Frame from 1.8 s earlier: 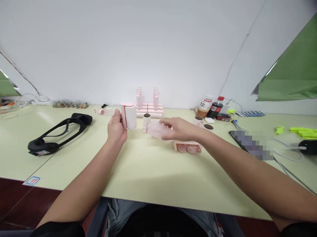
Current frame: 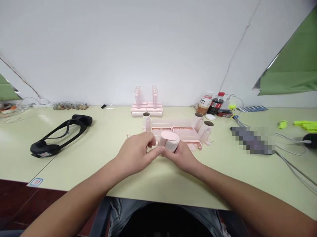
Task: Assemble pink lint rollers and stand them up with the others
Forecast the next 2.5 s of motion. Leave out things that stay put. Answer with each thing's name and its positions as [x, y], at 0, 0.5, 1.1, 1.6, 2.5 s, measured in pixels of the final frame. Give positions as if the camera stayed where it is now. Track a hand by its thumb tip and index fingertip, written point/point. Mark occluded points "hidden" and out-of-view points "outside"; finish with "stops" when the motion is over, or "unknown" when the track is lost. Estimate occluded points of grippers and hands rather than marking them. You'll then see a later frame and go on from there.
pink lint roller handle frame: [146, 143] [146, 152] [147, 153] [145, 155] [117, 147]
white lint roll: [170, 142] [168, 151] [168, 147] [171, 143] [166, 146]
round pink end cap: [169, 135] [166, 137] [162, 140] [154, 139] hidden
left hand: [161, 149]/[152, 150] [166, 157]/[165, 146] [163, 152]/[161, 144] [151, 143]/[155, 140] [158, 140]/[161, 137]
right hand: [160, 150]/[163, 146] [160, 157]/[161, 151] [158, 153]/[166, 149] [161, 148]/[166, 146] [160, 154]/[161, 148]

